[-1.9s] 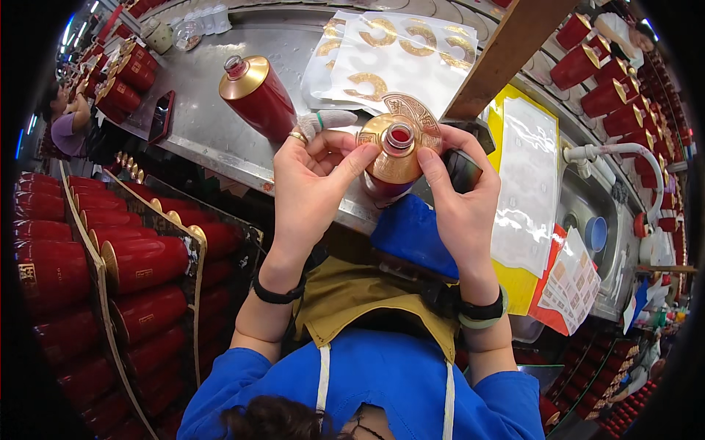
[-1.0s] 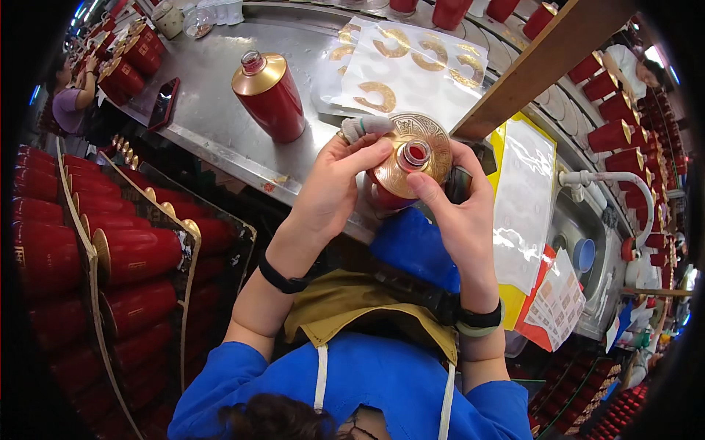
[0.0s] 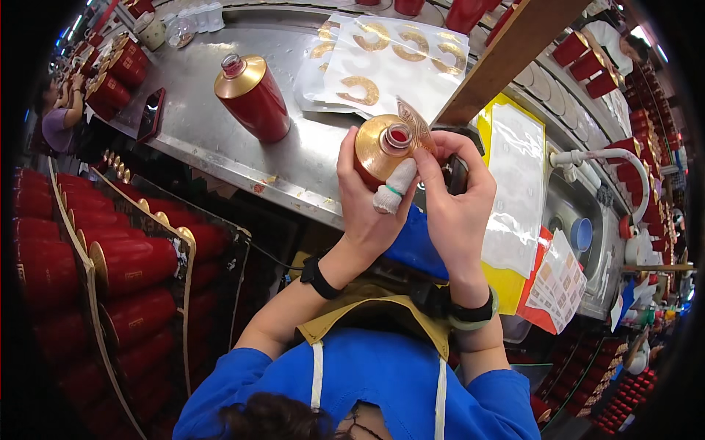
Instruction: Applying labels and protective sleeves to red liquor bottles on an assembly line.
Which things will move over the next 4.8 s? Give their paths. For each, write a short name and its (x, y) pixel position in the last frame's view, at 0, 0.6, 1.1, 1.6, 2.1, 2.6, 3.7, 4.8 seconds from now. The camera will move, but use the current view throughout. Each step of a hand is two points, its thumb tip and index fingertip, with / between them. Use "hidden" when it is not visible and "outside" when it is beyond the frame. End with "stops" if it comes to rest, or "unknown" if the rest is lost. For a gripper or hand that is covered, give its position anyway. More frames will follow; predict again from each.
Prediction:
red liquor bottle with gold shoulder: (386, 157) (396, 153) (399, 156) (398, 147) (398, 158) (397, 154) (402, 150) (397, 168)
gold C-shaped decal: (405, 123) (422, 120) (422, 128) (405, 127) (406, 136) (403, 137) (405, 138) (402, 151)
dark green scraper: (455, 173) (463, 160) (463, 165) (465, 167) (443, 170) (453, 169) (457, 167) (414, 170)
left hand: (417, 177)/(354, 132) (425, 174)/(379, 118) (425, 175)/(384, 113) (428, 168)/(373, 118) (420, 186)/(381, 123) (411, 188)/(385, 127) (411, 154)/(392, 104) (421, 185)/(384, 133)
right hand: (419, 152)/(424, 142) (426, 142)/(432, 125) (428, 151)/(433, 131) (432, 149)/(437, 129) (396, 162)/(427, 117) (419, 152)/(430, 128) (420, 146)/(423, 123) (440, 193)/(429, 175)

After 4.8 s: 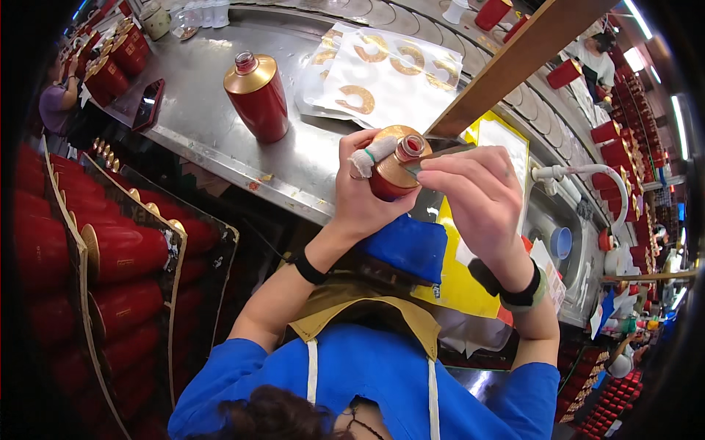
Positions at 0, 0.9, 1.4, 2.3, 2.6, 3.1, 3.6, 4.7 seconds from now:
red liquor bottle with gold shoulder: (395, 169) (391, 165) (387, 160) (386, 167) (388, 166) (388, 186) (390, 183) (394, 169)
gold C-shaped decal: (401, 154) (396, 155) (392, 152) (393, 156) (393, 155) (397, 175) (399, 173) (401, 159)
dark green scraper: (416, 169) hidden hidden hidden (399, 166) hidden hidden (404, 180)
left hand: (416, 188)/(387, 136) (413, 182)/(369, 146) (409, 186)/(383, 132) (407, 197)/(385, 138) (406, 190)/(382, 134) (404, 211)/(381, 152) (410, 210)/(384, 151) (414, 194)/(391, 138)
right hand: (438, 191)/(431, 173) (413, 213)/(401, 204) (399, 211)/(388, 201) (416, 194)/(407, 187) (423, 181)/(416, 176) (418, 206)/(409, 202) (408, 227)/(400, 227) (433, 190)/(421, 191)

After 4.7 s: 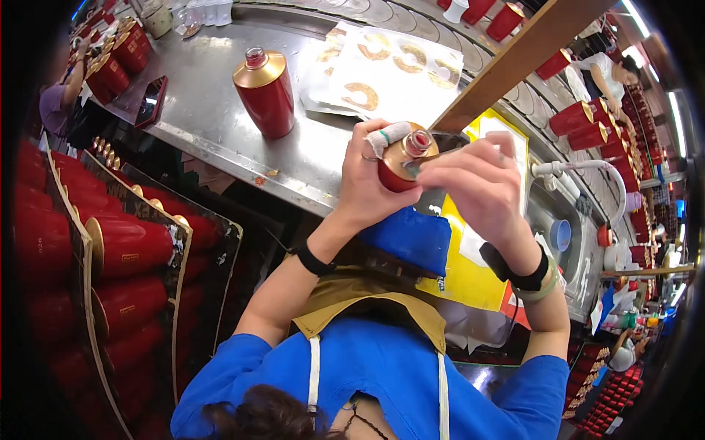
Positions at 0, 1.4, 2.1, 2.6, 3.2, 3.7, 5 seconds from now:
red liquor bottle with gold shoulder: (403, 161) (398, 153) (401, 154) (398, 135) (446, 203) (446, 186) (453, 180)
gold C-shaped decal: (410, 151) (404, 146) (407, 145) (403, 118) hidden hidden hidden
dark green scraper: (415, 169) (417, 100) (435, 133) (418, 224) (475, 208) (488, 244) hidden
translucent white cover sheet: (503, 137) (503, 137) (503, 137) (503, 137) (503, 137) (517, 186) (587, 220)
left hand: (422, 186)/(400, 131) (417, 178)/(415, 146) (416, 185)/(395, 123) (421, 168)/(391, 104) (467, 171)/(447, 168) (458, 190)/(431, 156) (462, 190)/(445, 142)
right hand: (443, 180)/(433, 180) (416, 91)/(419, 87) (454, 142)/(454, 132) (425, 229)/(423, 220) (465, 194)/(467, 173) (485, 242)/(489, 235) (610, 245)/(614, 238)

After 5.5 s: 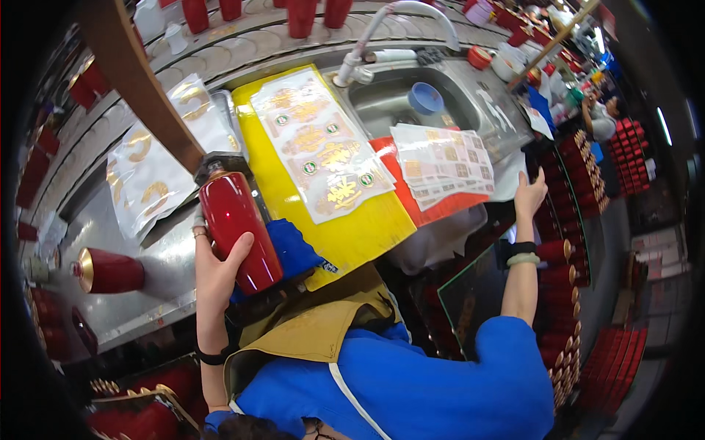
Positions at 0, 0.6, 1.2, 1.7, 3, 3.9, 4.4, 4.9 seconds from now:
red liquor bottle with gold shoulder: (239, 231) (236, 230) (235, 238) (238, 248) (230, 240) (226, 230) (226, 232) (235, 241)
dark green scraper: hidden (393, 116) (371, 127) (326, 153) (255, 197) (252, 194) (251, 195) (257, 193)
gold calligraphy label decal: (329, 159) (329, 159) (331, 162) (241, 206) (215, 233) (209, 223) (215, 228) (224, 243)
left hand: (246, 234)/(219, 210) (250, 237)/(211, 201) (247, 243)/(214, 210) (239, 246)/(221, 223) (244, 266)/(210, 228) unknown
right hand: (523, 173)/(539, 167) (379, 107)/(377, 109) (364, 148)/(376, 141) (306, 156)/(302, 152) (222, 210)/(235, 183) (223, 210)/(237, 179) stops

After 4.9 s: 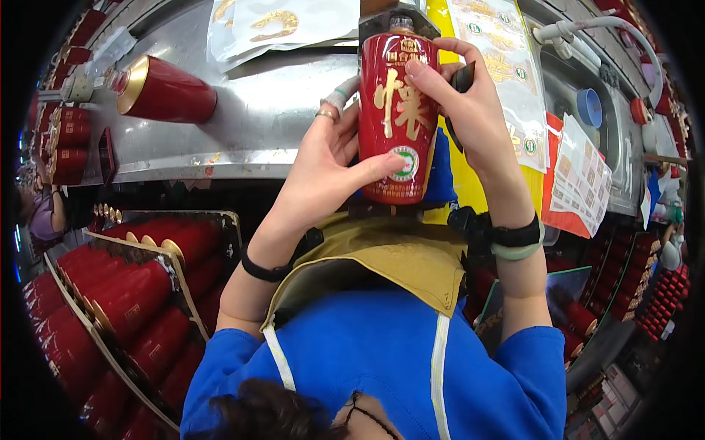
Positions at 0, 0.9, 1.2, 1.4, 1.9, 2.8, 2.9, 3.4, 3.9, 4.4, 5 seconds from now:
dark green scraper: (462, 80) (459, 92) (457, 94) (459, 96) (424, 233) (413, 244) (413, 241) (479, 125) (456, 95) (460, 61) (433, 15)
left hand: (404, 162)/(363, 86) (403, 171)/(363, 94) (405, 173)/(364, 94) (406, 176)/(363, 97) (404, 186)/(365, 100) (400, 186)/(363, 101) (398, 183)/(361, 97) (404, 191)/(355, 97) (407, 185)/(352, 91) (408, 182)/(354, 90) (392, 180)/(341, 92)
right hand: (408, 69)/(431, 48) (409, 76)/(430, 53) (406, 75)/(430, 53) (410, 76)/(432, 56) (427, 219)/(427, 190) (414, 233)/(412, 206) (413, 230)/(411, 203) (453, 118)/(457, 91) (406, 92)/(432, 59) (451, 68)/(464, 28) (438, 44)/(433, 12)

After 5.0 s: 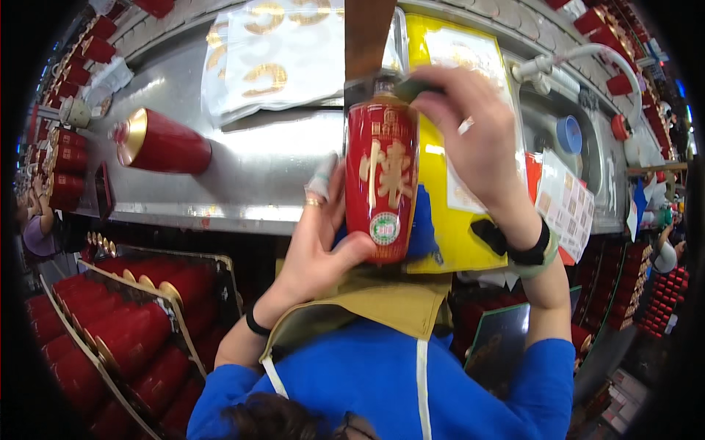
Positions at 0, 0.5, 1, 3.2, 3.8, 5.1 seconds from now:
red liquor bottle with gold shoulder: (381, 178) (379, 188) (385, 188) (388, 204) (384, 192) (387, 190)
dark green scraper: (414, 90) (445, 221) (455, 122) (398, 257) (417, 269) (388, 120)
gold calligraphy label decal: (387, 177) (384, 184) (388, 182) (408, 200) (405, 187) (390, 187)
left hand: (377, 247)/(330, 160) (381, 285)/(344, 219) (374, 250)/(356, 204) (388, 257)/(351, 202) (374, 248)/(356, 213) (366, 256)/(325, 195)
right hand: (419, 118)/(414, 90) (442, 218)/(453, 202) (441, 137)/(440, 113) (420, 283)/(401, 279) (412, 261)/(430, 248) (400, 129)/(396, 122)

